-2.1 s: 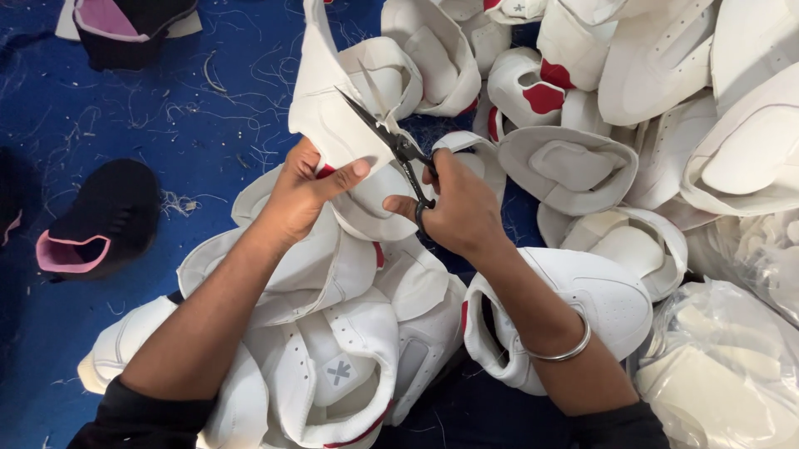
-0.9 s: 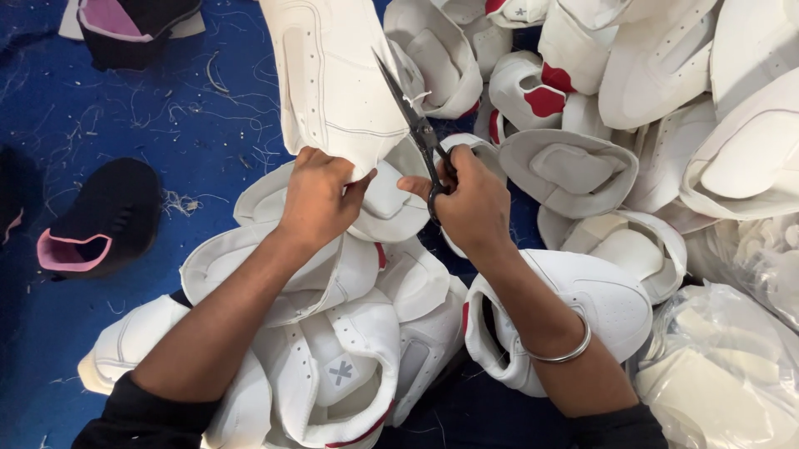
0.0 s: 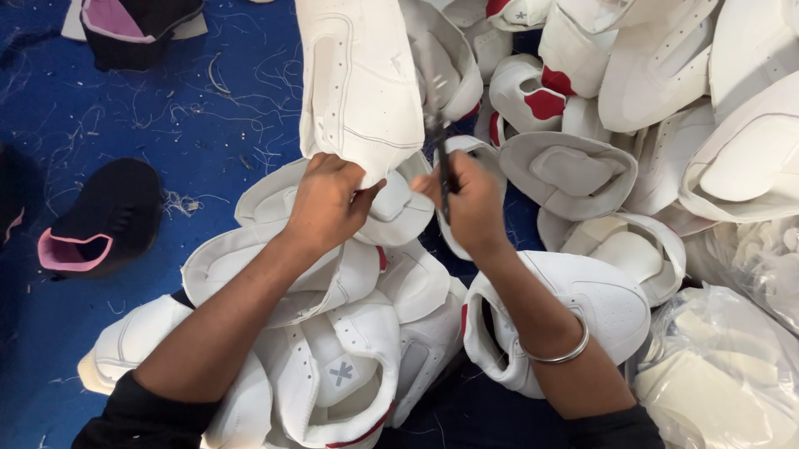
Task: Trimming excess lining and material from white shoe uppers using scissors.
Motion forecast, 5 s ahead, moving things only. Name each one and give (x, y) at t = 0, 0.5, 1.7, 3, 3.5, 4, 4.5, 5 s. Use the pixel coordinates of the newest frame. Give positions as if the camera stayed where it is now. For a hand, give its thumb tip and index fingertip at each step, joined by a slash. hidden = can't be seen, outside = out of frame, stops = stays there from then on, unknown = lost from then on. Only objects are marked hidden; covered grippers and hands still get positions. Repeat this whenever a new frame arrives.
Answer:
black-handled scissors: (436, 130) (554, 120) (518, 103) (462, 123) (542, 90) (409, 144) (426, 126) (555, 184)
white shoe upper with red heel: (362, 77) (451, 105) (443, 226) (346, 88) (379, 119) (293, 71) (315, 79) (326, 82)
left hand: (377, 186)/(370, 185) (401, 218)/(399, 192) (294, 119)/(317, 135) (321, 120)/(323, 92) (317, 127)/(330, 122) (272, 111)/(261, 83) (281, 120)/(270, 88) (293, 125)/(278, 92)
right hand: (416, 180)/(440, 183) (470, 167)/(465, 136) (526, 163)/(508, 159) (435, 166)/(440, 166) (479, 134)/(492, 135) (410, 195)/(443, 184) (459, 177)/(424, 199) (458, 160)/(489, 145)

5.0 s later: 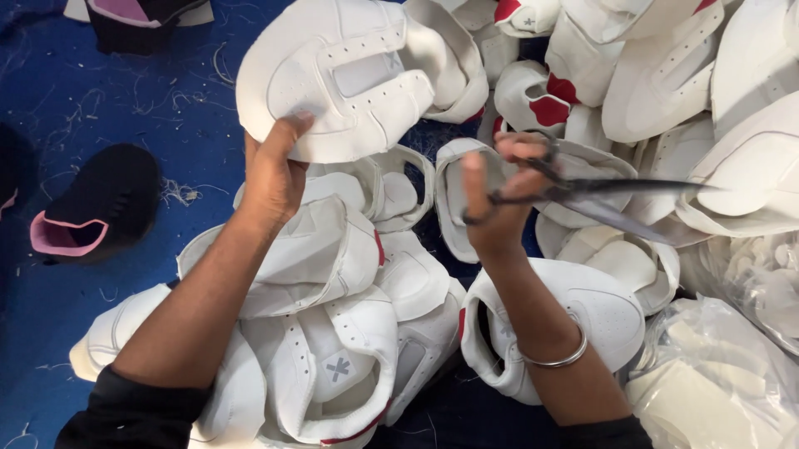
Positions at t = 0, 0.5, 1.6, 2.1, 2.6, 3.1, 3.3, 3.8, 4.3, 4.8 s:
black-handled scissors: (568, 192) (423, 129) (384, 151) (387, 157) (397, 146) (394, 150) (393, 151) (402, 144) (516, 132) (502, 133)
white shoe upper with red heel: (340, 77) (318, 67) (318, 71) (324, 76) (331, 81) (340, 83) (341, 83) (345, 86) (415, 112) (408, 100)
left hand: (304, 119)/(289, 85) (280, 109)/(277, 75) (283, 113)/(267, 79) (294, 119)/(277, 85) (300, 122)/(284, 89) (307, 127)/(293, 94) (306, 126)/(290, 94) (310, 128)/(299, 95) (388, 207)/(416, 194) (377, 153)/(372, 125)
right hand: (472, 164)/(502, 150) (402, 186)/(448, 185) (407, 206)/(424, 200) (382, 211)/(429, 209) (391, 202)/(433, 202) (387, 206)/(429, 205) (388, 204)/(429, 203) (394, 198)/(435, 202) (449, 172)/(436, 144) (424, 179)/(432, 149)

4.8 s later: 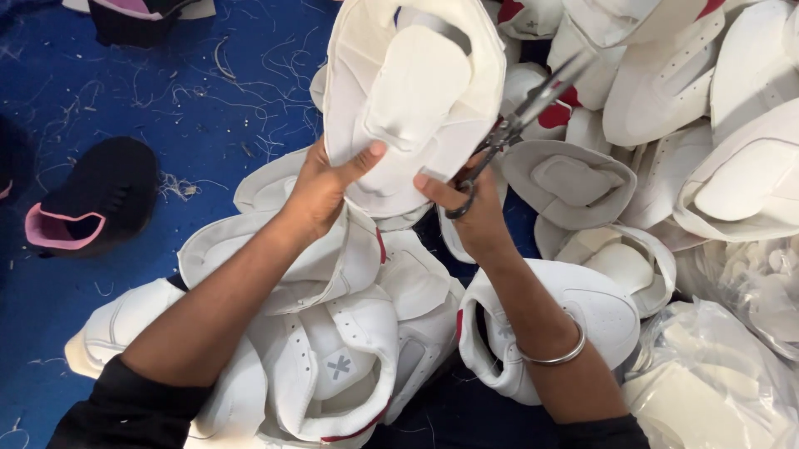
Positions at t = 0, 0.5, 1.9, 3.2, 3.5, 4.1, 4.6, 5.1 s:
black-handled scissors: (504, 135) (404, 148) (396, 157) hidden (744, 166) (420, 151) (419, 155) (421, 135)
white shoe upper with red heel: (412, 100) (323, 65) (363, 88) (518, 113) hidden hidden hidden hidden
white shoe upper with red heel: hidden (388, 85) (388, 85) (388, 85) (388, 85) (388, 85) (388, 85) (291, 30)
left hand: (380, 151)/(374, 124) (296, 101)/(296, 78) (322, 121)/(325, 99) (333, 141)/(329, 135) (348, 160)/(343, 152) (355, 180)/(352, 182) (356, 182)/(352, 173) (297, 134)/(296, 66)
right hand: (427, 179)/(435, 149) (426, 195)/(446, 180) (416, 195)/(439, 195) (607, 143)/(578, 130) (764, 145)/(729, 118) (409, 151)/(428, 187) (407, 155)/(420, 181) (429, 173)/(438, 201)

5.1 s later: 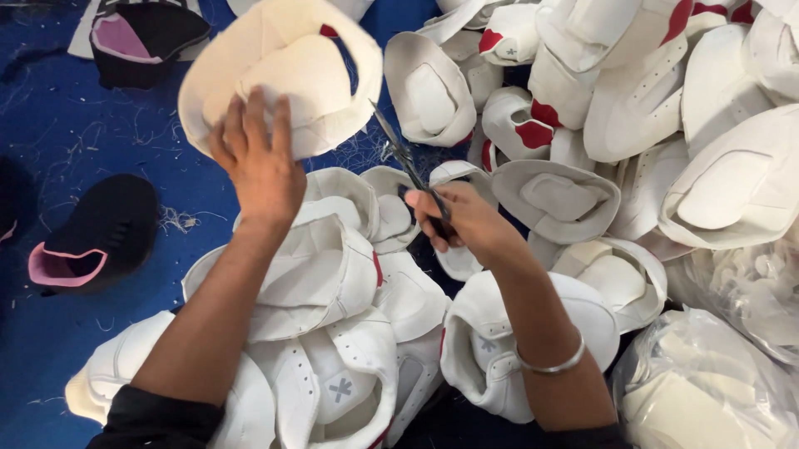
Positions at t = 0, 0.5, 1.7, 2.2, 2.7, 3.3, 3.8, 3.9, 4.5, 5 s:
black-handled scissors: (406, 160) (511, 176) (381, 192) (385, 180) (374, 190) (400, 173) (483, 182) (493, 184) (447, 166) (366, 192)
white shoe upper with red heel: (281, 77) (298, 121) (290, 92) (302, 102) (301, 103) (315, 119) (420, 162) (423, 160) (363, 127) (287, 83)
left hand: (288, 163)/(286, 100) (270, 120)/(278, 119) (302, 135)/(297, 104) (311, 139)/(306, 109) (311, 141)/(302, 107) (315, 150)/(311, 115) (399, 249)/(414, 219) (390, 230)/(402, 223) (333, 151)/(335, 148) (267, 120)/(278, 110)
right hand: (415, 195)/(426, 220) (441, 213)/(441, 213) (375, 233)/(410, 238) (385, 220)/(420, 226) (382, 237)/(417, 232) (388, 220)/(424, 229) (426, 208)/(422, 185) (439, 202)/(432, 183) (407, 209)/(410, 209) (364, 240)/(402, 242)

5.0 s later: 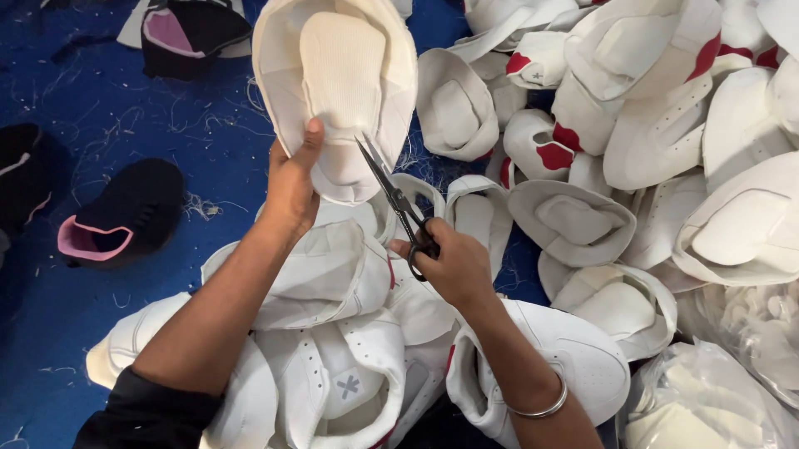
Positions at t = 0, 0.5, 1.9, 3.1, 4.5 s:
black-handled scissors: (397, 200) (400, 198) (394, 206) (412, 196) (426, 193)
white shoe upper with red heel: (335, 90) (350, 96) (361, 102) (333, 90) (388, 108)
left hand: (314, 122)/(321, 114) (330, 131)/(327, 117) (330, 129)/(334, 122) (309, 124)/(311, 111) (350, 187)/(369, 119)
right hand: (392, 246)/(427, 251) (394, 240)/(427, 247) (385, 249)/(430, 248) (392, 241)/(444, 238) (410, 223)/(459, 227)

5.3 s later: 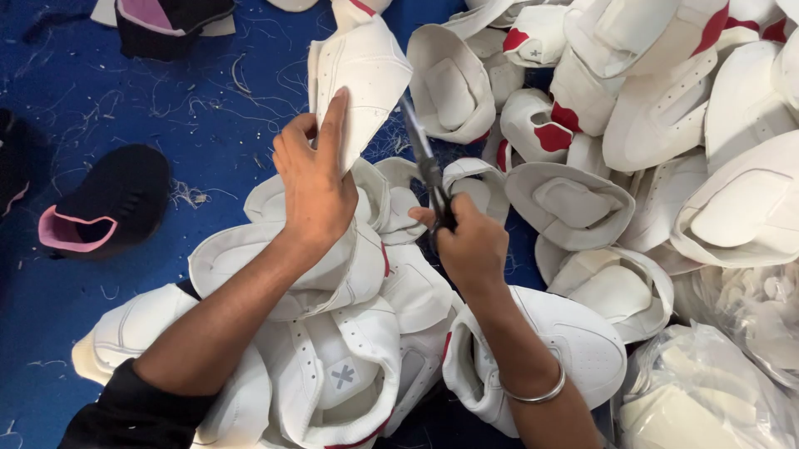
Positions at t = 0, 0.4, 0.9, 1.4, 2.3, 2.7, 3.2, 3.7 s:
black-handled scissors: (429, 171) (521, 166) (507, 154) (770, 217) (506, 73) (552, 111) (478, 182) (491, 206)
white shoe upper with red heel: (358, 81) (426, 119) (418, 140) hidden hidden hidden hidden hidden
white shoe upper with red heel: (449, 85) (449, 85) (449, 85) (449, 85) (442, 68) (483, 72) (385, 177) (401, 223)
left hand: (332, 167)/(340, 95) (364, 188)/(412, 139) (382, 169)/(366, 124) (344, 138)/(336, 125) (372, 152)/(377, 151) (372, 140)/(370, 134) (400, 178)/(348, 94) (380, 152)/(295, 91)
right hand: (423, 213)/(452, 223) (484, 199)/(462, 202) (454, 190)/(447, 180) (757, 173)/(749, 127) (477, 98)/(495, 107) (527, 119)/(522, 143) (471, 258)/(440, 238) (521, 272)/(474, 248)

